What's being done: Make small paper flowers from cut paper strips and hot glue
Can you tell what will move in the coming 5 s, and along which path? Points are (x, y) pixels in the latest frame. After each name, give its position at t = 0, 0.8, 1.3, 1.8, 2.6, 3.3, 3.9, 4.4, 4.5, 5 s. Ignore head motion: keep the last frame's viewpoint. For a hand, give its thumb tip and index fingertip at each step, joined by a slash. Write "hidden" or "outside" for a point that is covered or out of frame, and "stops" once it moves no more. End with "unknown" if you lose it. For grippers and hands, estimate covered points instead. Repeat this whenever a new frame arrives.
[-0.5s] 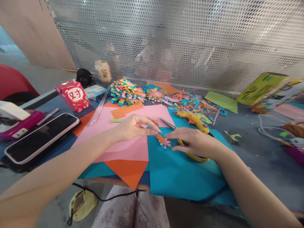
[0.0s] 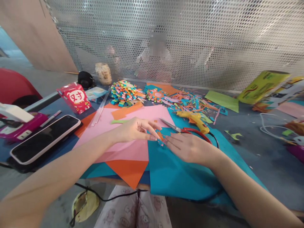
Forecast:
small multicolored paper flower: (161, 140) (168, 130) (174, 134) (175, 135) (179, 133) (186, 134) (188, 153) (188, 151) (187, 150) (188, 144)
left hand: (157, 142)/(159, 140) (164, 141)/(167, 139) (159, 130)/(162, 128) (162, 133)/(164, 128) (162, 127)/(166, 126) (163, 130)/(167, 127) (169, 148)/(178, 147) (166, 143)/(176, 141) (166, 142)/(177, 143) (167, 144)/(175, 143)
right hand: (171, 145)/(165, 146) (170, 132)/(171, 132) (178, 131)/(178, 131) (175, 133)/(175, 132) (177, 134)/(176, 130) (180, 136)/(180, 132) unknown

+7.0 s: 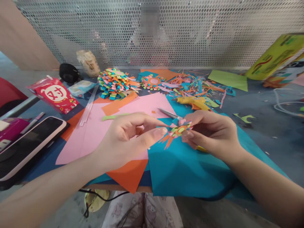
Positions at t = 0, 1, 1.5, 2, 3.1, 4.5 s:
small multicolored paper flower: (178, 130) (170, 129) (178, 108) (179, 105) (188, 97) (176, 107)
left hand: (166, 128)/(168, 134) (163, 128)/(161, 127) (132, 109)/(128, 82) (141, 110)/(142, 96) (176, 194)/(191, 183) unknown
right hand: (183, 132)/(188, 133) (174, 133)/(181, 132) (179, 110)/(189, 111) (182, 103)/(186, 108) (191, 96)/(194, 102) (178, 111)/(181, 111)

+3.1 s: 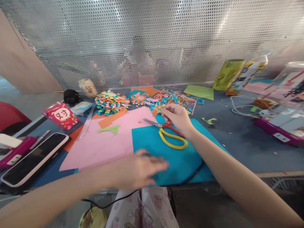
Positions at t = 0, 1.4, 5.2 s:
small multicolored paper flower: (158, 110) (151, 117) (235, 196)
right hand: (158, 109)/(164, 112) (152, 119)/(156, 119) (233, 154)/(218, 149)

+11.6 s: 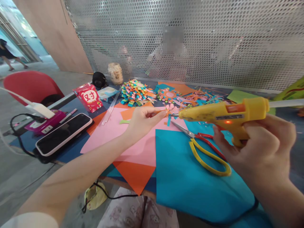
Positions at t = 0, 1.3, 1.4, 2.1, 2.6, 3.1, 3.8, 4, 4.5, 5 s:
small multicolored paper flower: (170, 113) (196, 132) (196, 133) (204, 151) (204, 154) (202, 146) (190, 145) (189, 145) (191, 145) (208, 165)
yellow hot glue gun: (227, 115) (225, 124) stops
left hand: (167, 112)/(168, 115) (172, 111)/(173, 126) (174, 119)/(168, 110) (192, 156)/(194, 151) (186, 157)/(195, 160) (188, 145)/(192, 133) (182, 129)/(182, 116) (186, 139)/(190, 127) (186, 141)/(192, 128) (195, 165)/(209, 163)
right hand: (214, 129)/(232, 121) (201, 135)/(205, 137) (202, 136)/(206, 140) (204, 152)/(203, 152) (205, 154)/(202, 153) (202, 149)/(206, 153) (196, 147)/(202, 151) (196, 147)/(201, 151) (196, 149)/(201, 151) (229, 175)/(203, 166)

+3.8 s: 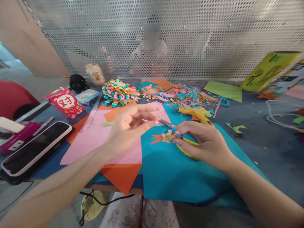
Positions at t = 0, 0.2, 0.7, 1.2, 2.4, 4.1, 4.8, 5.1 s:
small multicolored paper flower: (167, 137) (167, 137) (167, 137) (179, 153) (178, 153) (179, 147) (180, 145) (172, 141)
left hand: (158, 123)/(156, 111) (162, 132)/(165, 120) (162, 134)/(166, 121) (167, 155)/(177, 151) (156, 144)/(173, 148) (164, 152)/(178, 158) (161, 148)/(179, 155) (163, 143)/(168, 112)
right hand: (173, 138)/(178, 141) (173, 138)/(177, 141) (173, 140)/(176, 141) (197, 159)/(178, 155) (199, 160)/(180, 154) (196, 155)/(179, 151) (197, 155)/(181, 152) (179, 144)/(179, 145)

